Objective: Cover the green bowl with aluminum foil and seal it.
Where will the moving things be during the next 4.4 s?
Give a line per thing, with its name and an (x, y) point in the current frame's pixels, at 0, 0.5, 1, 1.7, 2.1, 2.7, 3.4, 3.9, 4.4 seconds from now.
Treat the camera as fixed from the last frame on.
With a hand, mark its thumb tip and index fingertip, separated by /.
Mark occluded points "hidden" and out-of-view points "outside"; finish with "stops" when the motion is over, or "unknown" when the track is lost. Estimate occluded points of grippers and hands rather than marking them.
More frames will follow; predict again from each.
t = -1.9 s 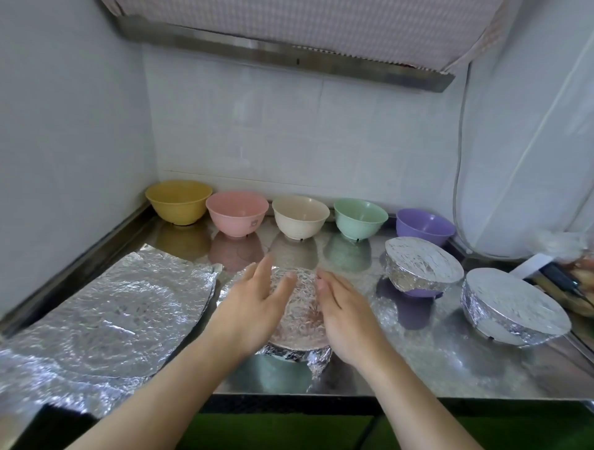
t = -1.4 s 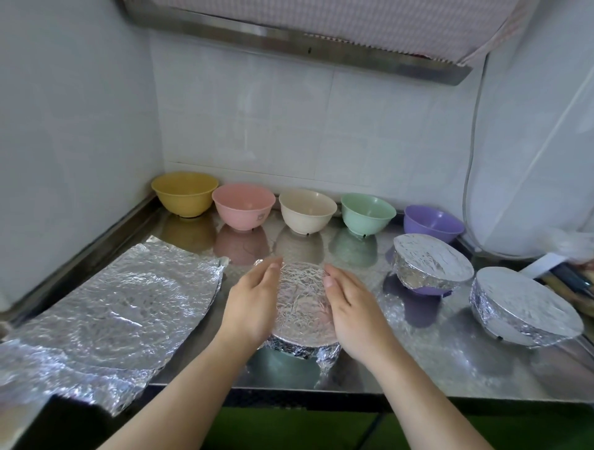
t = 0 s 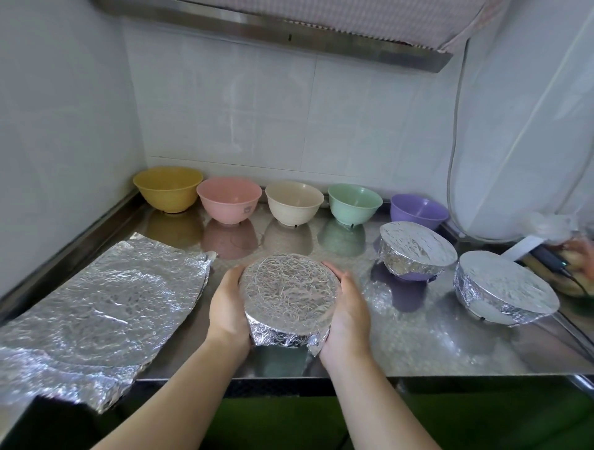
foil-covered green bowl: (289, 301) (290, 297) (291, 296) (293, 295) (294, 292) (294, 297) (297, 294) (305, 294) (306, 292)
left hand: (245, 270)/(264, 267) (290, 319)/(266, 271) (297, 349)/(265, 278) (289, 346)/(255, 240) (299, 350)/(258, 241) (287, 346)/(250, 236) (311, 351)/(266, 263) (310, 345)/(267, 247) (318, 350)/(273, 263)
right hand: (341, 274)/(322, 261) (293, 327)/(337, 270) (289, 349)/(316, 279) (299, 345)/(336, 256) (291, 347)/(335, 260) (318, 347)/(329, 286) (296, 349)/(320, 280) (307, 326)/(335, 276) (305, 317)/(325, 277)

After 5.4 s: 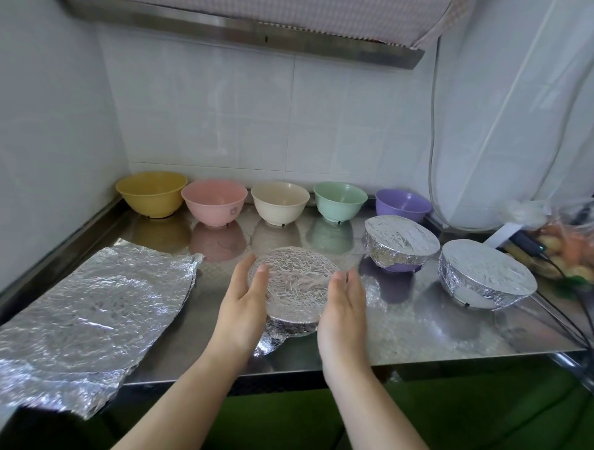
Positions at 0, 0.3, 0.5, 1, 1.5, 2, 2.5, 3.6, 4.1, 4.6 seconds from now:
left hand: (264, 263)/(257, 247) (250, 270)/(256, 256) (255, 269)/(253, 257) (252, 267)/(244, 258) (252, 274)/(255, 264) (254, 273)/(264, 276) (253, 274)/(264, 283) (254, 273)/(250, 263) (255, 274)/(266, 274) (255, 270)/(257, 258)
right hand: (340, 271)/(352, 261) (342, 275)/(349, 264) (343, 275)/(344, 260) (306, 332)/(314, 337) (294, 341)/(295, 353) (288, 347)/(282, 344) (287, 336)/(284, 353) (286, 330)/(301, 353) (284, 326)/(300, 337) (343, 265)/(343, 250)

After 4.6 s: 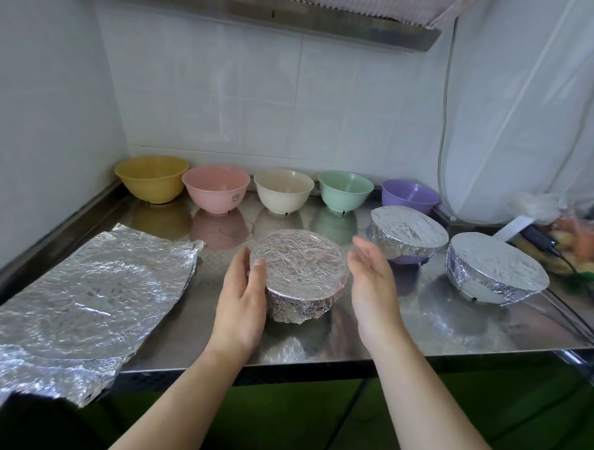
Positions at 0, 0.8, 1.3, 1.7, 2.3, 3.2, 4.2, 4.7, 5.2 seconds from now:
left hand: (258, 258)/(260, 245) (237, 249)/(247, 237) (255, 261)/(256, 243) (253, 258)/(262, 244) (243, 259)/(247, 250) (248, 262)/(268, 271) (248, 262)/(266, 277) (250, 262)/(268, 271) (250, 260)/(271, 268)
right hand: (350, 255)/(350, 240) (349, 245)/(341, 248) (345, 247)/(323, 242) (346, 251)/(326, 248) (316, 313)/(327, 283) (336, 310)/(335, 320) (342, 293)/(325, 305) (347, 313)/(331, 303) (346, 310)/(336, 311)

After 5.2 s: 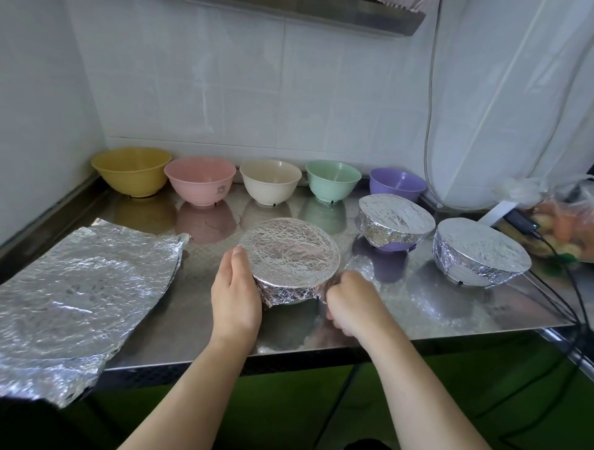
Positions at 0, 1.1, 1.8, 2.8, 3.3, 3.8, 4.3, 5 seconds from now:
foil-covered green bowl: (290, 262) (288, 265) (293, 268) (294, 268) (298, 267) (301, 264) stops
left hand: (236, 251)/(258, 258) (220, 248)/(234, 242) (242, 229)/(245, 221) (248, 226)/(257, 220) (254, 239)/(252, 222) (262, 236)/(248, 218) (252, 235)/(262, 220) (253, 224)/(256, 212)
right hand: (335, 298)/(325, 300) (341, 241)/(319, 243) (330, 224)/(314, 235) (327, 227)/(319, 238) (329, 225)/(310, 225) (334, 215)/(320, 214) (333, 228)/(320, 224) (339, 227)/(325, 231)

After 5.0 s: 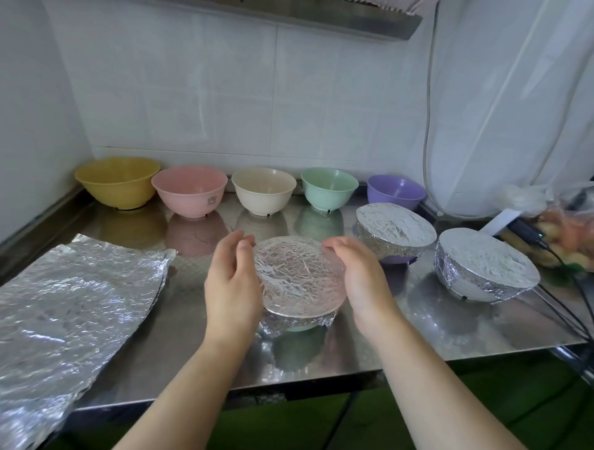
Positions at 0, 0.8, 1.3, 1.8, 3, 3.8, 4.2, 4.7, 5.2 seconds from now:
left hand: (241, 242)/(245, 228) (249, 264)/(258, 242) (254, 261)/(256, 243) (255, 268)/(256, 246) (263, 238)/(263, 224) (252, 241)/(265, 229) (237, 262)/(252, 244) (243, 266)/(240, 249) (242, 259)/(250, 261)
right hand: (334, 243)/(320, 247) (358, 256)/(328, 244) (363, 262)/(344, 252) (351, 272)/(356, 280) (365, 250)/(364, 250) (345, 264)/(341, 250) (341, 269)/(335, 253) (335, 253)/(328, 244) (343, 262)/(333, 259)

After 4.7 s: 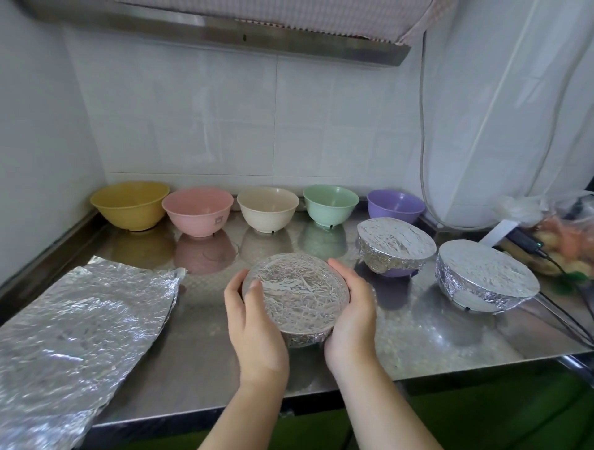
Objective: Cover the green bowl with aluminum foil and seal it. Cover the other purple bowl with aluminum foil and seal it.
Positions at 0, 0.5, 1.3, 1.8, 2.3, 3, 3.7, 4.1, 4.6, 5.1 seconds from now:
foil-covered green bowl: (297, 298) (297, 292) (311, 235) (311, 233) (317, 238) stops
uncovered purple bowl: (395, 206) (395, 206) (395, 206) (395, 206) (395, 206) (398, 203) (399, 168) (301, 226) (257, 301) (246, 305)
left hand: (251, 283)/(247, 266) (250, 276)/(257, 278) (290, 229)/(287, 215) (295, 232)/(292, 219) (319, 211)/(321, 193) (380, 209)/(381, 213) (377, 186)/(379, 186) (308, 261)/(276, 244) (261, 343)/(224, 297) (177, 354)/(169, 314)
right hand: (337, 268)/(331, 259) (345, 277)/(336, 274) (330, 231)/(336, 220) (328, 230)/(329, 223) (367, 225)/(369, 224) (417, 203)/(416, 205) (425, 190)/(424, 195) (311, 259)/(331, 255) (256, 349)/(306, 280) (275, 333)/(302, 285)

